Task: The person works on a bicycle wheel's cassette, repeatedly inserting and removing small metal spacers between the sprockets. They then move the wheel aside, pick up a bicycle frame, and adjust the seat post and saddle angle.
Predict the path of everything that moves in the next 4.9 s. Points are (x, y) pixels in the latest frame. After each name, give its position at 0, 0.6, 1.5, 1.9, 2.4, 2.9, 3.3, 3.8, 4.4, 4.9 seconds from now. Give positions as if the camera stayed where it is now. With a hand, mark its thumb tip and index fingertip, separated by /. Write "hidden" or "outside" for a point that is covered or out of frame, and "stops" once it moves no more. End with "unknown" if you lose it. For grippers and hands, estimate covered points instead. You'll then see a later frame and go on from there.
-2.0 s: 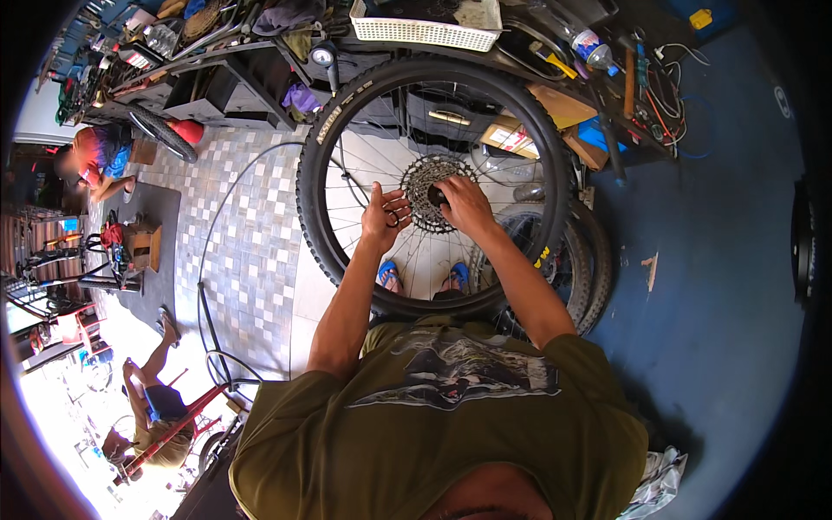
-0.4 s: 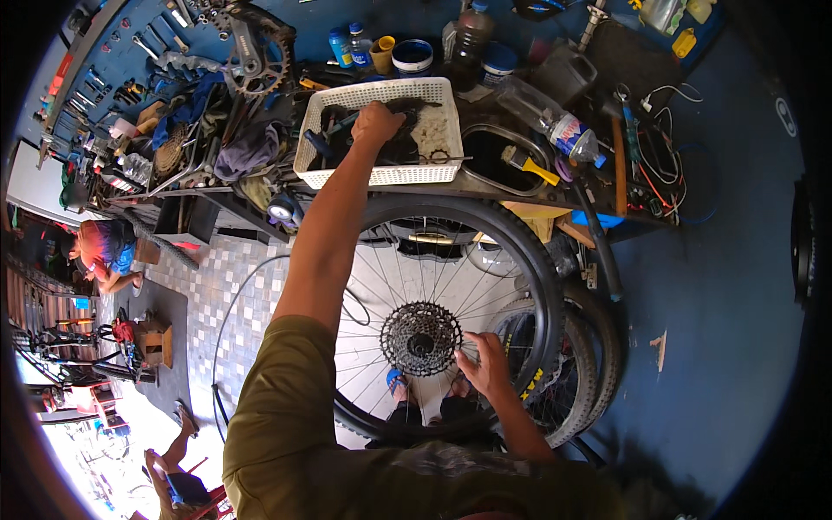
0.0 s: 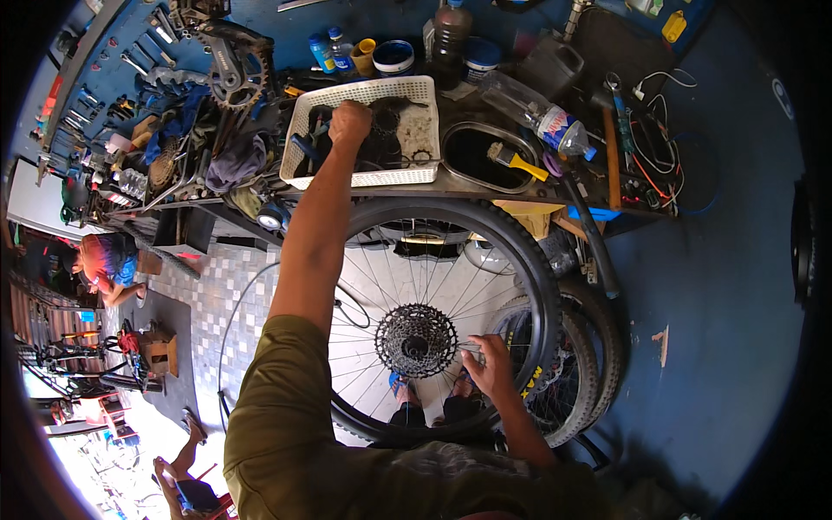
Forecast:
silver toothed sprocket: (386, 120) (384, 117) (384, 238) (381, 374) (374, 414) (374, 429) (378, 425) (411, 341) (419, 335) (420, 335)
left hand: (371, 111)/(355, 109) (384, 121)/(364, 119) (358, 240)/(361, 241) (352, 383)/(355, 373) (335, 426)/(342, 409) (333, 436)/(342, 421) (337, 431)/(346, 415) (396, 349)/(394, 328) (406, 340)/(401, 331) (407, 340)/(401, 333)
right hand: (465, 354)/(472, 339) (454, 371)/(459, 356) (451, 335)/(456, 317) (402, 392)/(393, 360) (399, 437)/(387, 412) (403, 452)/(387, 426) (408, 446)/(393, 420) (427, 350)/(423, 331) (432, 338)/(431, 324) (434, 337)/(429, 322)

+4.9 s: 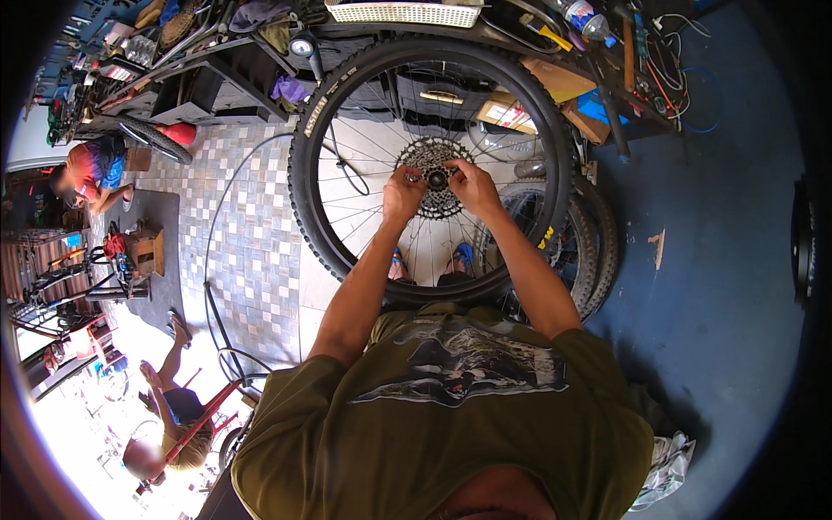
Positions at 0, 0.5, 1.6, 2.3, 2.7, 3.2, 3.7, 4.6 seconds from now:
thin black spacer ring: hidden hidden (413, 229) (435, 181) (435, 180) (433, 178) hidden hidden
left hand: (423, 182)/(417, 176) (424, 182)/(417, 172) (390, 187)/(429, 200) (385, 174)/(405, 180) (378, 183)/(400, 191) (382, 177)/(403, 187) (401, 80)/(401, 85) outside
right hand: (452, 180)/(449, 164) (450, 181)/(446, 164) (416, 243)/(416, 225) (435, 194)/(436, 170) (439, 190)/(436, 168) (437, 188)/(437, 169) (434, 198)/(442, 173) (473, 219)/(475, 202)

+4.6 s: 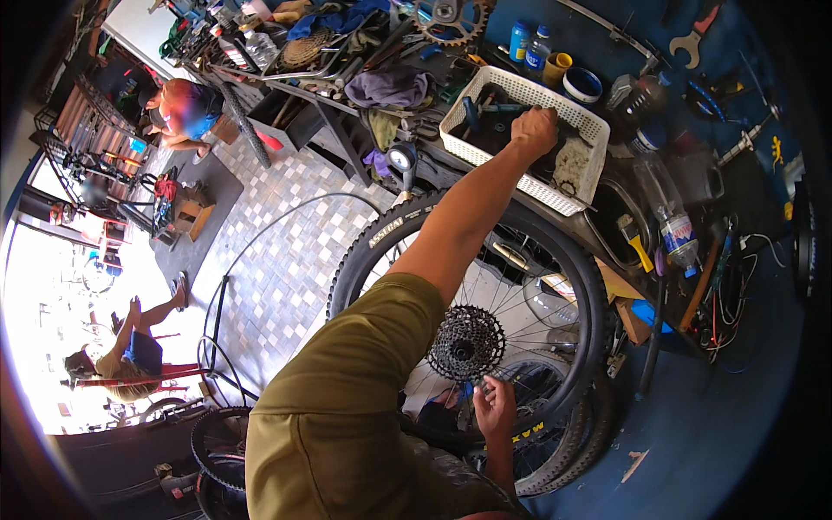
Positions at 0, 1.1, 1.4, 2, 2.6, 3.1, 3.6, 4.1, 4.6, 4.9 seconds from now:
dark toothed sprocket: (551, 127) (402, 374) (401, 377) (424, 406) (431, 414) (455, 383) stops
left hand: (555, 130)/(550, 124) (392, 380)/(393, 365) (387, 377)/(390, 364) (405, 395)/(414, 383) (410, 401)/(419, 387) (438, 372)/(444, 361) stops
right hand: (477, 392)/(487, 379) (425, 371)/(426, 358) (421, 375)/(422, 361) (440, 415)/(447, 391) (449, 425)/(460, 400) (469, 393)/(477, 374) (472, 393)/(481, 372) (467, 396)/(480, 372) (465, 399)/(478, 376) (466, 400)/(476, 379)

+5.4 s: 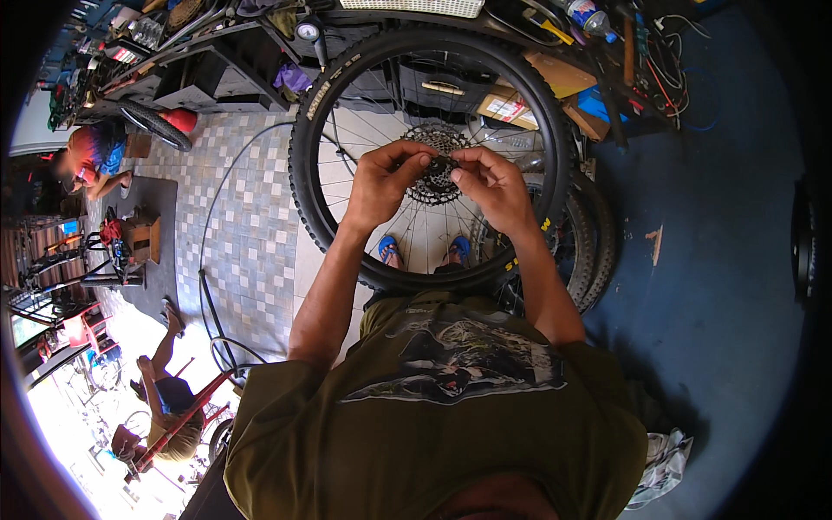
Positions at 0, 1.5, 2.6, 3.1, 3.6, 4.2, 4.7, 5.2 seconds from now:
left hand: (424, 157)/(431, 154) (424, 169)/(419, 165) (437, 220)/(430, 218) (440, 307)/(441, 304) (441, 312)/(439, 309) (420, 312)/(424, 309) (437, 323)/(443, 313) (458, 312)/(440, 310)
right hand: (455, 175)/(451, 160) (445, 162)/(444, 154) (481, 217)/(487, 216) (495, 371)/(486, 377) (488, 373)/(482, 372) (505, 380)/(504, 374) (510, 381)/(508, 376) (507, 391)/(504, 386)

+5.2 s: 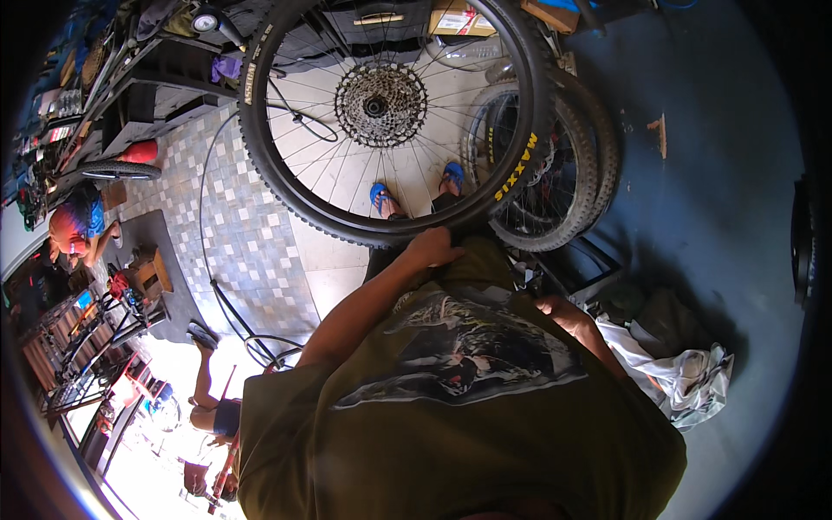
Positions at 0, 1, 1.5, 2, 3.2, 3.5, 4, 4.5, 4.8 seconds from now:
left hand: (461, 249)/(442, 251) (395, 247)/(395, 229) (378, 285)/(378, 279) (363, 361)/(364, 354) (446, 247)/(436, 233) (447, 250)/(437, 233) (450, 251)/(440, 229) (406, 192)/(399, 188) (312, 156)/(297, 153)
right hand: (532, 324)/(528, 319) (521, 333)/(517, 325) (513, 256)/(516, 253) (391, 267)/(392, 260) (478, 248)/(468, 240) (480, 250)/(471, 238) (483, 252)/(475, 236) (484, 195)/(485, 184) (472, 102)/(475, 91)

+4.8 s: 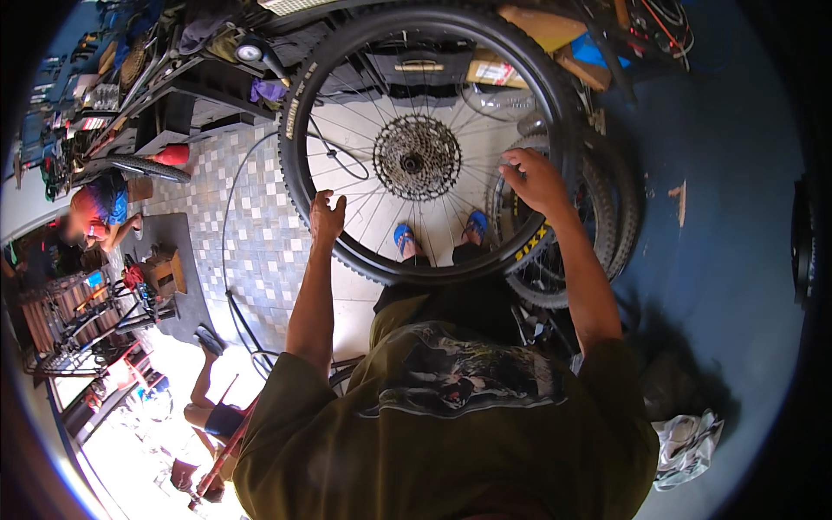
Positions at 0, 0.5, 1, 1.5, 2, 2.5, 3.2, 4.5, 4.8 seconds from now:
small metal sprocket: hidden hidden outside outside outside (375, 27) (397, 169) hidden hidden
smallest metal sprocket: hidden outside outside outside hidden hidden (424, 161) hidden hidden
left hand: (344, 198)/(329, 192) (335, 154)/(328, 152) (328, 41)/(322, 48) outside outside outside (385, 171)/(390, 165) (496, 328)/(499, 325) (475, 261)/(488, 254)
right hand: (504, 169)/(507, 157) (467, 85)/(469, 75) outside outside outside outside (415, 166)/(422, 159) (533, 350)/(532, 338) (522, 300)/(520, 287)

